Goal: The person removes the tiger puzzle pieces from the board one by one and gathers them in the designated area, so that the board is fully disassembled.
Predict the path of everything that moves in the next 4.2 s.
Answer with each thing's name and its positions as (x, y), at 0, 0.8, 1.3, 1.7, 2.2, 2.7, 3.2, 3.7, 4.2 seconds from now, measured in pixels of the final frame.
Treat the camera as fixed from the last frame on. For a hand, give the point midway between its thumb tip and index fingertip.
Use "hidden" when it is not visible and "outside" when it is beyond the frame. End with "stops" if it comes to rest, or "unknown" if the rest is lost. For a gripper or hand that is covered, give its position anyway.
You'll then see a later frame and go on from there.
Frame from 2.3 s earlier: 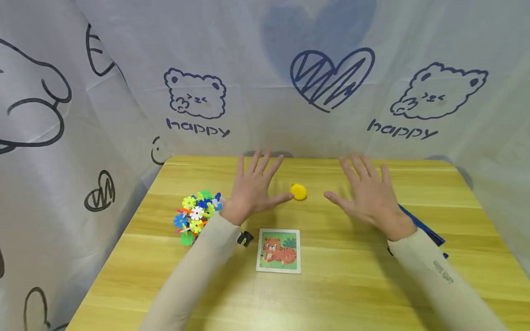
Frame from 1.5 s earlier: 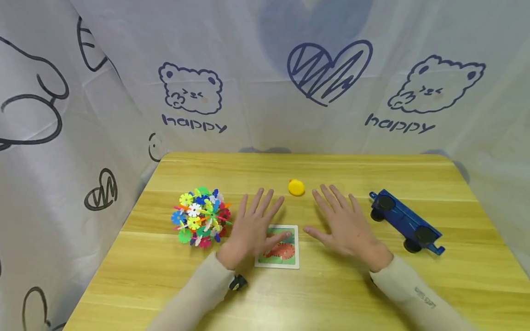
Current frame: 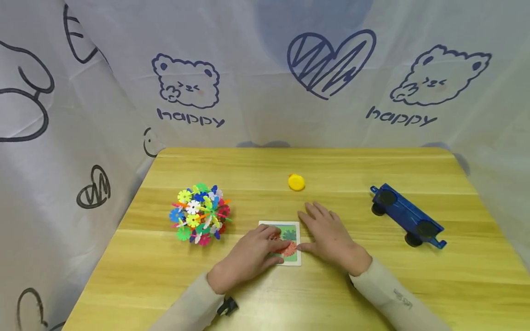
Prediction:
green puzzle piece with teal leaves: (290, 233) (290, 233) (290, 233) (290, 233) (293, 232) (292, 233) (293, 231) (301, 227) (312, 226)
right hand: (295, 226) (289, 227) (292, 231) (293, 232) (293, 230) (292, 230) (292, 229) (300, 222) (311, 221)

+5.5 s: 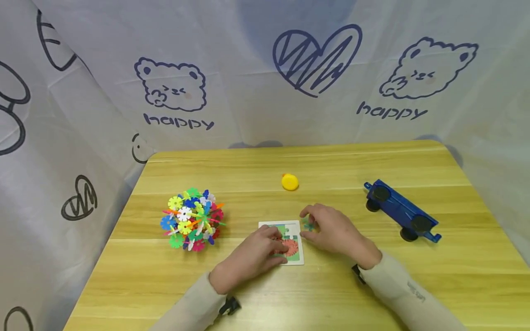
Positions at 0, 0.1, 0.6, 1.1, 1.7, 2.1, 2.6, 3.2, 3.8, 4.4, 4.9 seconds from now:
orange and teal puzzle piece: (291, 244) (291, 244) (291, 244) (291, 243) (291, 240) (307, 228) (322, 224) (323, 222) stops
right hand: (298, 223) (294, 228) (289, 240) (292, 240) (292, 232) (306, 222) (321, 217) (322, 214) (321, 220) (313, 223) (298, 244)

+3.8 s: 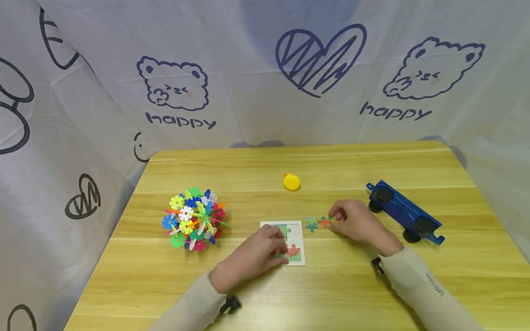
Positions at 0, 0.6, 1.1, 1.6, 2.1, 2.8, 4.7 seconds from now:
green and orange corner puzzle piece: (294, 255) (294, 255) (294, 255) (293, 254) (293, 254) (317, 231) (342, 220)
right hand: (323, 221) (314, 224) (299, 245) (293, 251) (293, 248) (313, 222) (335, 220)

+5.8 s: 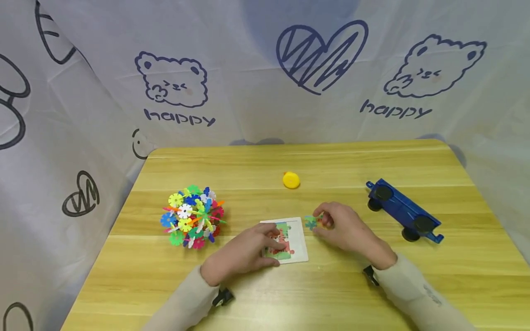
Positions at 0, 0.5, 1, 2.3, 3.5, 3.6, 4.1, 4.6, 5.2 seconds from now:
mostly green puzzle piece: (282, 227) (282, 227) (282, 227) (282, 228) (303, 227) (307, 229) (314, 237) stops
right hand: (310, 221) (291, 227) (285, 229) (284, 227) (307, 222) (310, 224) (316, 232) (315, 232) (292, 231)

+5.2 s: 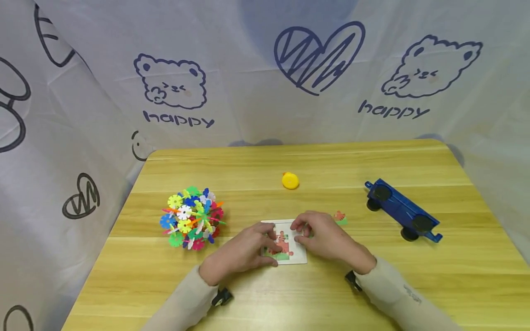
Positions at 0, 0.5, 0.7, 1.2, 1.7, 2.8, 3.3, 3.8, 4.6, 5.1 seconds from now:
orange tiger center puzzle piece: (282, 241) (282, 241) (281, 241) (281, 242) (294, 228) (326, 233) (331, 238) (332, 238) hidden hidden
right hand: (291, 231) (281, 235) (282, 235) (282, 230) (290, 219) (322, 223) (327, 228) (330, 231) (312, 239) (296, 242)

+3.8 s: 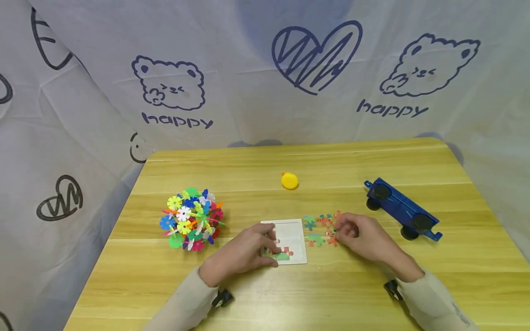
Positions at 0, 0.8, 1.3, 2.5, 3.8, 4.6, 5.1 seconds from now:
orange and green edge puzzle piece: (282, 255) (282, 255) (282, 255) (282, 255) (311, 237) (339, 230) (348, 233)
right hand: (330, 230) (312, 238) (296, 241) (282, 252) (310, 231) (337, 223) (344, 226)

